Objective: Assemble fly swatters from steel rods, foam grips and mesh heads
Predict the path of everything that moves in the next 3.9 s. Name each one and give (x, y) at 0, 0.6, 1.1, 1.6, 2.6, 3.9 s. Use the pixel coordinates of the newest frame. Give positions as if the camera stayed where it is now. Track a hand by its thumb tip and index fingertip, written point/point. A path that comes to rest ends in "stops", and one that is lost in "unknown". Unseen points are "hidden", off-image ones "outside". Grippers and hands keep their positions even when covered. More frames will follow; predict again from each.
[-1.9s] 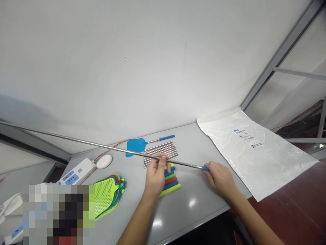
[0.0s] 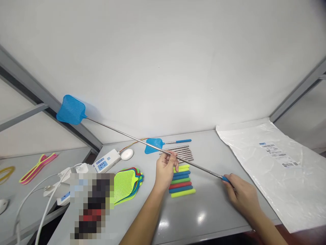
blue telescopic fly swatter: (145, 144) (148, 144) (153, 147) (151, 146) (164, 163) (179, 162)
left hand: (175, 153)/(176, 156) (193, 163)/(194, 165) (168, 150)/(170, 161) (177, 154)/(174, 166) (140, 145)/(148, 156) (173, 156)/(185, 162)
right hand: (225, 182)/(224, 180) (214, 181)/(214, 182) (216, 181)/(216, 181) (216, 181)/(216, 182) (213, 185)/(213, 184) (193, 175)/(194, 179)

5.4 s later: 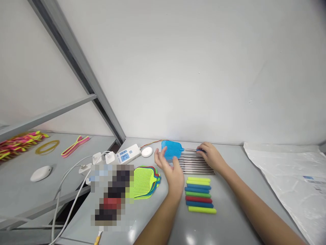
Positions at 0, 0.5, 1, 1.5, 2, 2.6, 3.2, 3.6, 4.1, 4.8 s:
neon yellow foam grip: (202, 210) (202, 210) (202, 210) (202, 210) (202, 210) (202, 210) (204, 212) (194, 209) (167, 201) (180, 200)
left hand: (174, 158)/(166, 149) (192, 167)/(196, 159) (198, 170)/(201, 165) (194, 165)/(196, 160) (204, 200)/(206, 191) (192, 213)/(194, 204) (163, 206)/(161, 192) (188, 200)/(180, 184) (167, 190)/(167, 193) (184, 199)/(188, 203)
right hand: (198, 151)/(197, 151) (197, 150)/(196, 150) (198, 152)/(198, 150) (206, 157)/(205, 157) (221, 190)/(219, 189) (215, 217)/(215, 211) (216, 218)/(214, 213) (206, 212)/(204, 209) (197, 179)/(195, 180) (184, 172)/(185, 173)

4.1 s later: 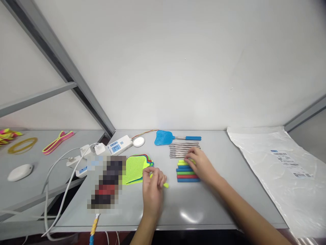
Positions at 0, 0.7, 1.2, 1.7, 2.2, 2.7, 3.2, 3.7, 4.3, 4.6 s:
neon yellow foam grip: (159, 180) (171, 179) (170, 180) (169, 163) (182, 153) (181, 151) (184, 154) (186, 154) (190, 159) (195, 156)
steel rod: (181, 157) hidden hidden (195, 151) (203, 147) (207, 146) (217, 146) (221, 148) (211, 152) (215, 151)
left hand: (158, 171)/(158, 174) (175, 177)/(178, 181) (174, 179)/(176, 182) (174, 157)/(176, 160) (188, 148)/(189, 150) (186, 149)/(187, 150) (189, 154)/(192, 154) (189, 155)/(191, 154) (193, 158)/(195, 157) (199, 158)/(199, 150)
right hand: (186, 160)/(184, 161) (174, 157)/(175, 158) (171, 157)/(172, 157) (193, 144)/(193, 142) (206, 140)/(207, 139) (205, 143)/(202, 146) (221, 141)/(212, 147) (228, 144)/(218, 148) (209, 148)/(201, 153) (215, 146)/(207, 152)

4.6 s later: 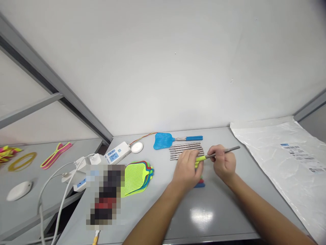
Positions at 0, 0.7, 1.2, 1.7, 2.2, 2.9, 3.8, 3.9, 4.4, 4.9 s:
neon yellow foam grip: (197, 161) (210, 157) hidden hidden hidden (208, 161) (208, 161) (208, 161) (213, 159) hidden
steel rod: (218, 154) (215, 147) (212, 147) (210, 147) (207, 147) (213, 149) (200, 156) (200, 155) (205, 153) (206, 151)
neon yellow mesh swatter head: (135, 177) (135, 177) (135, 177) (135, 177) (135, 177) (138, 175) (135, 176) (134, 176) (132, 184) (188, 188)
left hand: (201, 162)/(201, 154) (195, 156)/(195, 146) (225, 137)/(233, 141) (224, 145)/(231, 154) (205, 145)/(210, 144) (149, 179)/(143, 170) (147, 183)/(148, 178) (149, 183)/(148, 177) (139, 193)/(140, 186) (204, 172)/(199, 170)
right hand: (218, 149)/(209, 155) (210, 144)/(213, 154) (210, 145)/(204, 149) (209, 150)/(204, 153) (205, 150)/(206, 155) (206, 154)/(208, 159) (202, 161)/(204, 163) (202, 161)/(205, 163) (205, 159)/(208, 161) (211, 150)/(207, 151)

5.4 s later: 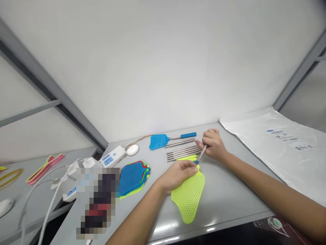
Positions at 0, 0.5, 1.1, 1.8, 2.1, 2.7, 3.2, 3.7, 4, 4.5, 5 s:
neon yellow mesh swatter head: (189, 194) (189, 187) (187, 186) (184, 177) (183, 182) (183, 183) (184, 183) (183, 182) (182, 181) (182, 182) (180, 190)
left hand: (199, 169)/(199, 170) (197, 165)/(200, 168) (198, 164)/(202, 168) (195, 160)/(198, 164) (194, 162)/(197, 163) (193, 161)/(200, 168) (193, 161)/(200, 163) (193, 162)/(200, 162) (191, 160)/(195, 157) (191, 161)/(196, 158) (194, 167)/(200, 161)

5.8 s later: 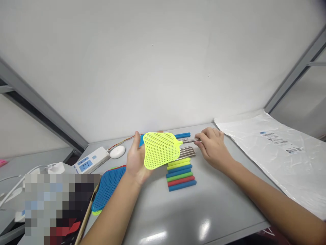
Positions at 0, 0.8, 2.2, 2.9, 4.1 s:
neon yellow foam grip: hidden (217, 143) (202, 163) (183, 208) (177, 211)
steel rod: (195, 140) (192, 148) (200, 138) (187, 175) (195, 154)
neon yellow mesh swatter head: (161, 149) (160, 153) (201, 106) (193, 138) (210, 115)
left hand: (144, 131)/(164, 134) (168, 144)/(167, 143) (207, 176)/(210, 183) (190, 162)/(201, 176) (192, 159)/(192, 176)
right hand: (197, 142)/(196, 140) (194, 147)/(197, 149) (200, 138)/(198, 149) (186, 152)/(183, 165) (199, 139)/(199, 151)

